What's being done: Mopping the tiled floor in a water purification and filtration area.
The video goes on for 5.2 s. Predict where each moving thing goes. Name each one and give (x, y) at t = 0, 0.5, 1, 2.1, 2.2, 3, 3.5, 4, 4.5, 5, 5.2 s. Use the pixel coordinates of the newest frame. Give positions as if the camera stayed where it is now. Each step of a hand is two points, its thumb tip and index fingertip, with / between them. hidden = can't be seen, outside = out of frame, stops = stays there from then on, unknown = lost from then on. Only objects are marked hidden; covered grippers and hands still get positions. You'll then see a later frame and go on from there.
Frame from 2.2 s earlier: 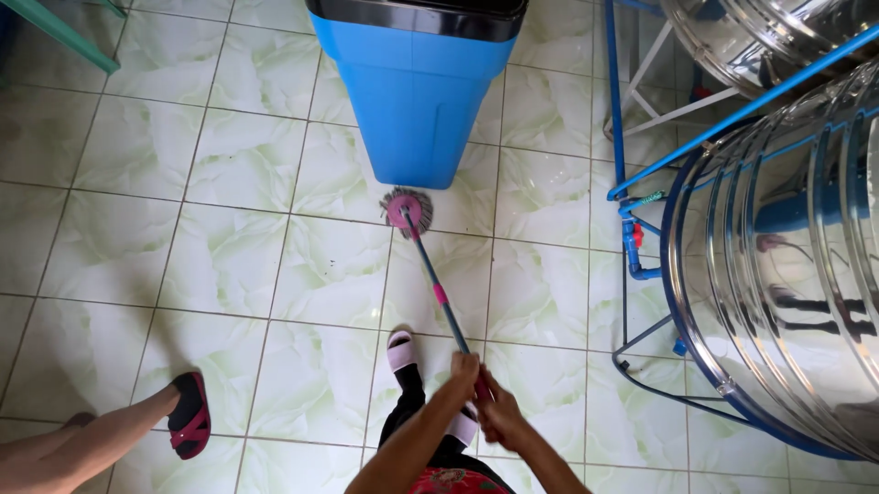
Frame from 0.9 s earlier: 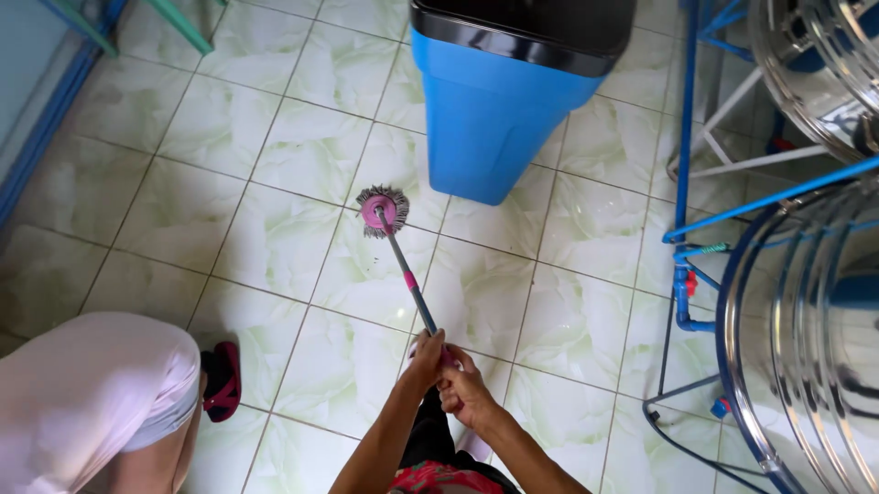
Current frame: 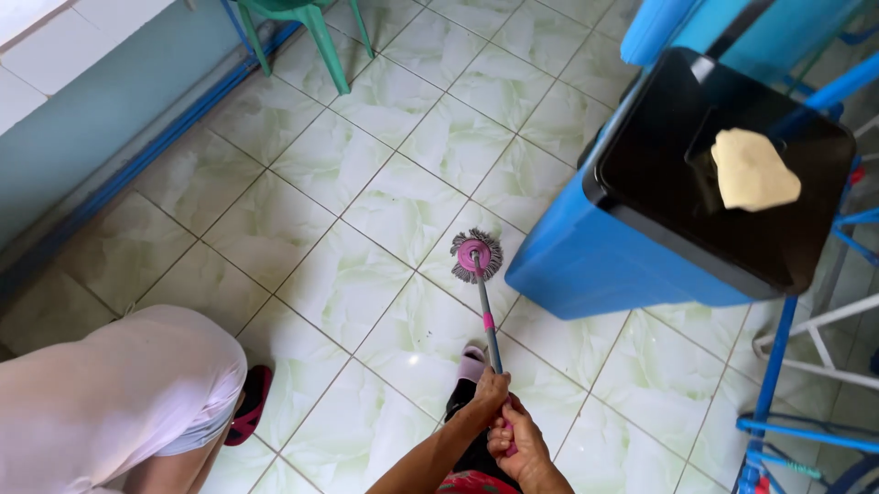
pink spin mop with grey handle: (488, 321) (495, 248) (455, 180) (474, 59) (477, 49) outside outside outside outside outside outside
left hand: (506, 372)/(497, 373) (512, 288)/(514, 299) (465, 217)/(464, 226) (467, 96)/(464, 105) (472, 88)/(469, 96) (491, 16)/(488, 25) (516, 2)/(513, 12) outside outside outside outside
right hand: (505, 401)/(505, 393) (507, 304)/(511, 301) (456, 221)/(455, 225) (467, 94)/(458, 100) (471, 83)/(462, 88) (488, 14)/(480, 15) outside outside outside outside outside

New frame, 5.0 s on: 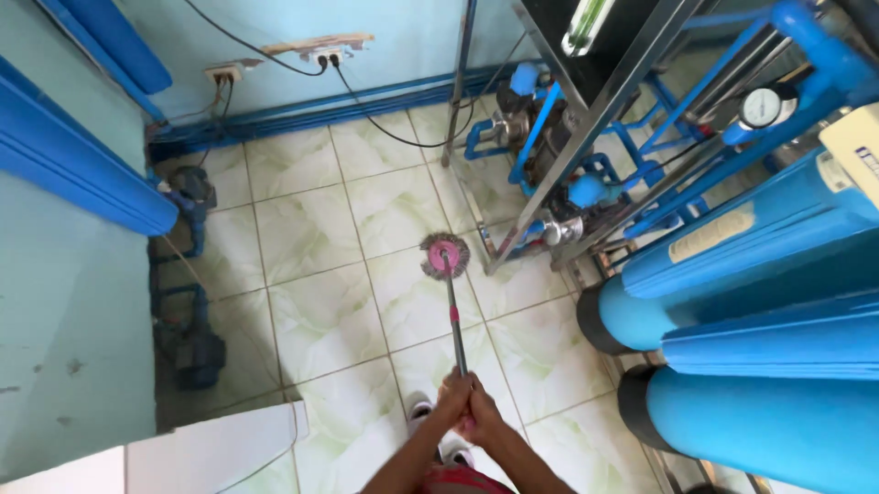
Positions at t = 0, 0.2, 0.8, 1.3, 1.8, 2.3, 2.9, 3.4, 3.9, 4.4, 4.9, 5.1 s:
pink spin mop with grey handle: (455, 316) (461, 310) (447, 232) (460, 203) (474, 189) (478, 164) (471, 184) (482, 174) (491, 179) (493, 195) (495, 205) (504, 192)
left hand: (471, 383)/(468, 379) (472, 383)/(470, 383) (463, 292)/(459, 295) (469, 283)/(469, 281) (483, 239)/(482, 246) (465, 223)/(468, 232) (465, 223)/(469, 222) (465, 210)/(472, 220) (475, 206)/(483, 216) (473, 217)/(477, 231) (472, 229)/(478, 241) (483, 217)/(489, 227)
right hand: (471, 379)/(458, 394) (469, 378)/(455, 398) (455, 302)/(456, 300) (464, 298)/(465, 284) (482, 245)/(479, 244) (483, 205)/(480, 213) (481, 243)/(477, 239) (477, 224)/(471, 227) (489, 226)/(482, 227) (486, 238)/(475, 240) (484, 254)/(476, 252) (496, 236)/(486, 236)

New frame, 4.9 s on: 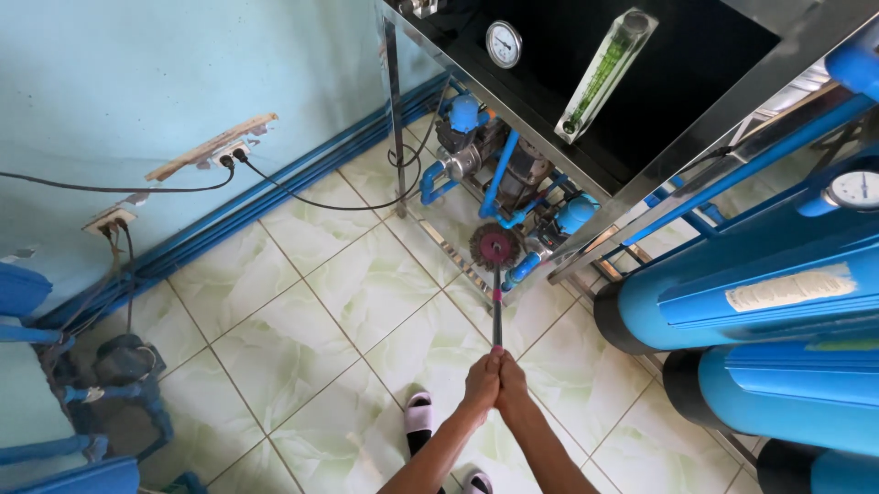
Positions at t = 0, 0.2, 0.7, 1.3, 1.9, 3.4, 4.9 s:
pink spin mop with grey handle: (497, 295) (500, 273) (484, 278) (476, 276) (470, 282) (506, 359) (421, 331)
left hand: (496, 352)/(506, 358) (498, 325)/(507, 329) (499, 345)/(504, 337) (499, 336)/(501, 329) (488, 349)/(488, 339) (532, 436)/(539, 438) (449, 407)/(454, 404)
right hand: (504, 349)/(494, 350) (507, 321)/(497, 326) (502, 334)/(496, 336) (499, 328)/(493, 333) (492, 332)/(488, 336) (536, 483)/(535, 448) (447, 386)/(445, 381)

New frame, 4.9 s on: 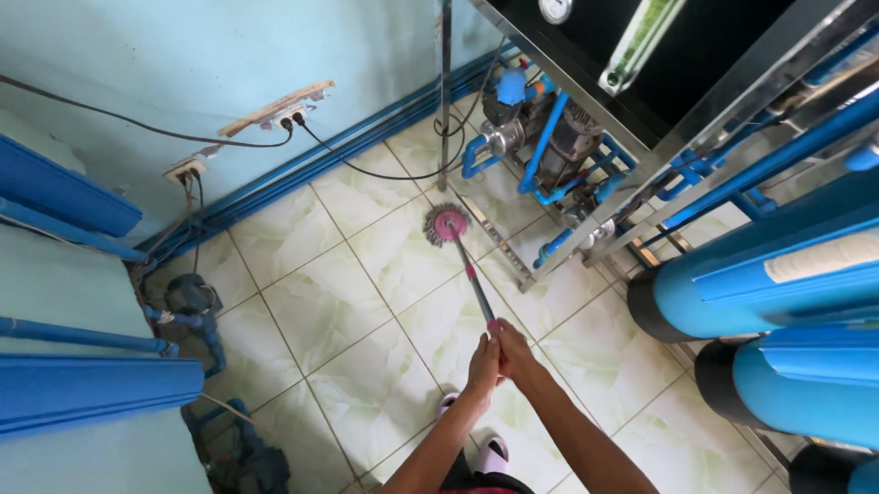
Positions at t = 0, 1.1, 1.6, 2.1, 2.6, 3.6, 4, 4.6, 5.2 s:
pink spin mop with grey handle: (471, 272) (569, 408) outside (646, 390) (647, 346) (676, 432) (693, 435) (691, 425) (712, 441)
left hand: (494, 338)/(498, 340) outside outside (667, 487)/(657, 483) (656, 447)/(656, 449) outside outside outside outside
right hand: (492, 324)/(490, 321) outside outside (662, 480)/(657, 464) (647, 424)/(647, 418) outside outside outside outside

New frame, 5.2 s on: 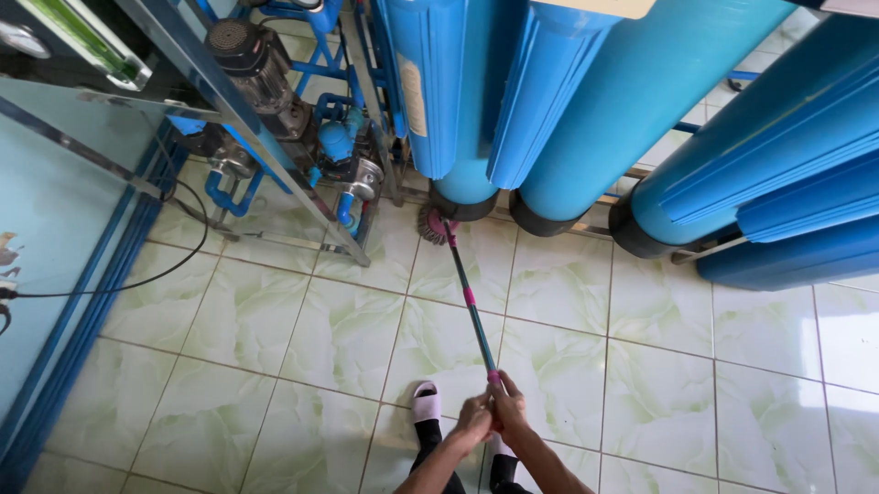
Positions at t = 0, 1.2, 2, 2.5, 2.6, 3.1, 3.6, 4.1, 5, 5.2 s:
pink spin mop with grey handle: (468, 296) (529, 301) (557, 310) (575, 310) (571, 311) (583, 310) (597, 325) (635, 323) (646, 313) (644, 290)
left hand: (494, 397)/(505, 400) (536, 396)/(548, 398) (578, 413)/(585, 415) (589, 412)/(599, 415) (587, 409)/(597, 415) (590, 406)/(594, 419) (612, 430)/(618, 440) (655, 433)/(658, 449) (646, 411)/(654, 422) (636, 380)/(646, 392)
right hand: (494, 381)/(498, 374) (540, 381)/(543, 376) (578, 394)/(577, 388) (591, 392)/(591, 388) (588, 392)/(590, 387) (591, 393)/(592, 390) (614, 415)/(610, 409) (654, 421)/(651, 414) (646, 397)/(647, 393) (641, 369)/(641, 365)

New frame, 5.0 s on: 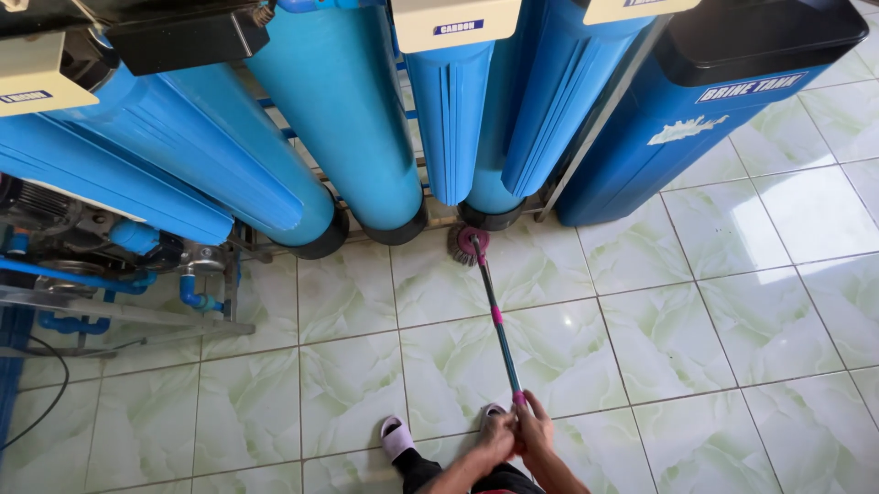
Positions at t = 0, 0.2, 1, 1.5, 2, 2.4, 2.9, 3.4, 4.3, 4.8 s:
pink spin mop with grey handle: (496, 316) (487, 294) (512, 310) (524, 293) (534, 309) (543, 316) (479, 322) (371, 349) (497, 322) (538, 311)
left hand: (517, 411)/(528, 418) (503, 385)/(515, 392) (533, 405)/(541, 423) (539, 377)/(547, 389) (551, 405)/(556, 409) (559, 416)/(562, 422) (487, 390)/(497, 391) (400, 412)/(408, 415) (556, 393)/(525, 374) (575, 384)/(560, 368)
right hand: (518, 396)/(523, 388) (505, 371)/(511, 364) (536, 399)/(540, 391) (543, 372)/(546, 365) (551, 392)/(555, 383) (555, 404)/(565, 386) (487, 397)/(495, 373) (402, 420)/(405, 393) (550, 398)/(544, 381) (576, 390)/(573, 384)

